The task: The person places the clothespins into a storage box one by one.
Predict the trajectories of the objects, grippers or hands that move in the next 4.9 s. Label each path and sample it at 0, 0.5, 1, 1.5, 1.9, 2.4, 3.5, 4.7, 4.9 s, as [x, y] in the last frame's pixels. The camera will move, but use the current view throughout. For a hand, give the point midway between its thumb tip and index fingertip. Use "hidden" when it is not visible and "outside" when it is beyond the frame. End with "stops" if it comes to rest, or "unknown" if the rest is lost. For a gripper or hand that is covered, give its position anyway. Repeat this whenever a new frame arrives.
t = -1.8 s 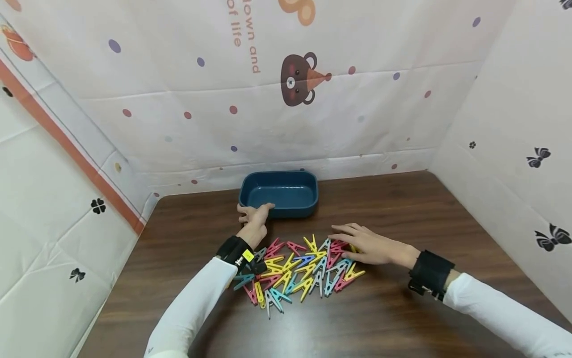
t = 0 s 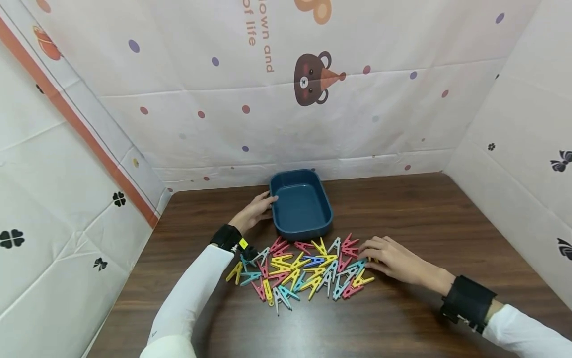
turquoise clothespin: [357, 266] [358, 263] [349, 219] [297, 157] [282, 194] [283, 208] stops
right hand: [365, 267] [367, 262] [357, 218] [303, 159] [295, 180] [296, 178] [370, 255] [302, 176] [303, 181]

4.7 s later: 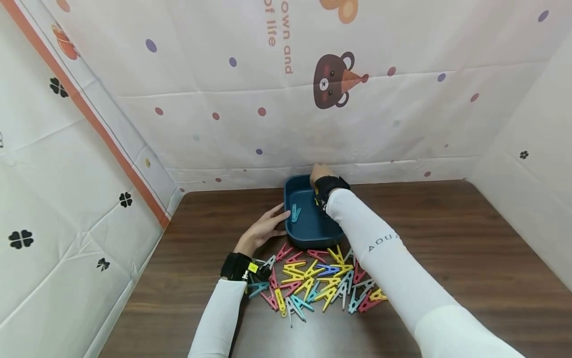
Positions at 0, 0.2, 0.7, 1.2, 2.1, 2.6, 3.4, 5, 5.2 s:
red clothespin: [367, 250] [367, 250] [367, 250] [367, 250] [367, 251] [375, 249] [334, 180] [323, 193] [323, 193]
right hand: [316, 179] [317, 185] [318, 164] [354, 219] [369, 258] [372, 262] [341, 188] [353, 226] unknown

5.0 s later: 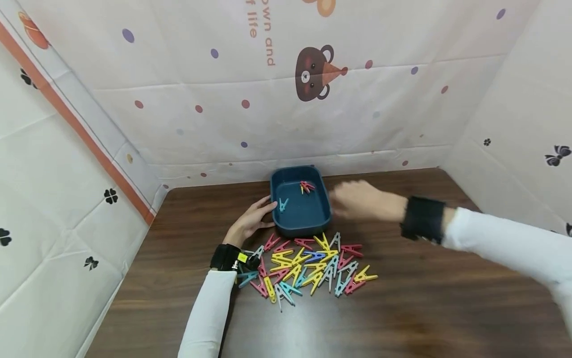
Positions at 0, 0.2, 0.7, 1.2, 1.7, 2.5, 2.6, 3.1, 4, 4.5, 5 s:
red clothespin: [352, 251] [352, 251] [351, 251] [352, 241] [312, 147] [308, 167] [308, 169] [306, 180] stops

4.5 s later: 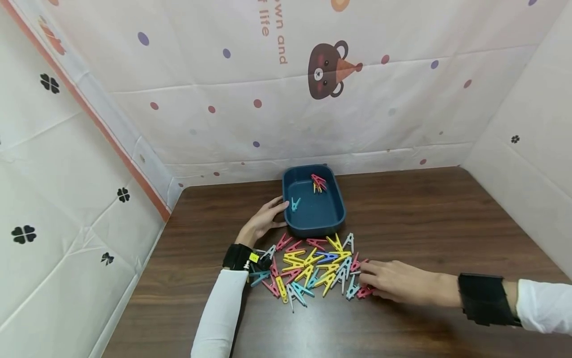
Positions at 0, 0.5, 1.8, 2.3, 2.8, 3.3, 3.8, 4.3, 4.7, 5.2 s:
yellow clothespin: hidden hidden hidden [318, 167] [321, 188] [325, 191] stops
right hand: [370, 294] [374, 294] [329, 185] [307, 161] [313, 182] [317, 178] [359, 267] [365, 286] [363, 275] [370, 279]

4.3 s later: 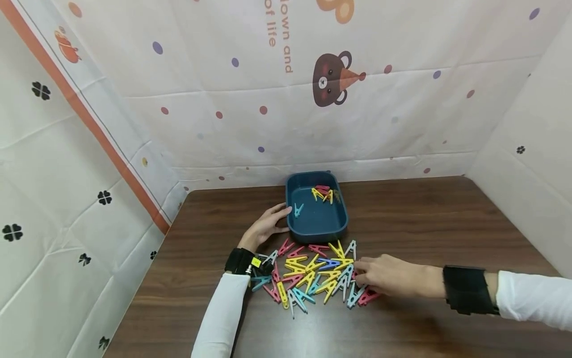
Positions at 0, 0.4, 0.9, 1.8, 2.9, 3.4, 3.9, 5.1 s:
gray clothespin: hidden hidden hidden [366, 246] [320, 196] [317, 202] stops
left hand: [291, 206] [291, 206] [291, 205] [292, 206] [291, 208] [289, 196] [290, 194] unknown
right hand: [367, 290] [365, 279] [372, 283] [359, 245] [321, 187] [350, 254] [358, 298] unknown

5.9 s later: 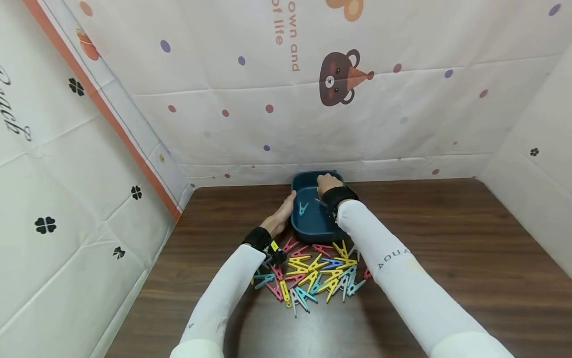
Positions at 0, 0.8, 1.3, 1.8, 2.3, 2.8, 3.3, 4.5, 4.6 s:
red clothespin: [367, 273] [367, 273] [375, 272] [374, 234] [324, 153] [327, 173] [329, 193] stops
right hand: [322, 191] [365, 249] [375, 277] [378, 239] [323, 153] [325, 179] [328, 157] [362, 287] [364, 290]

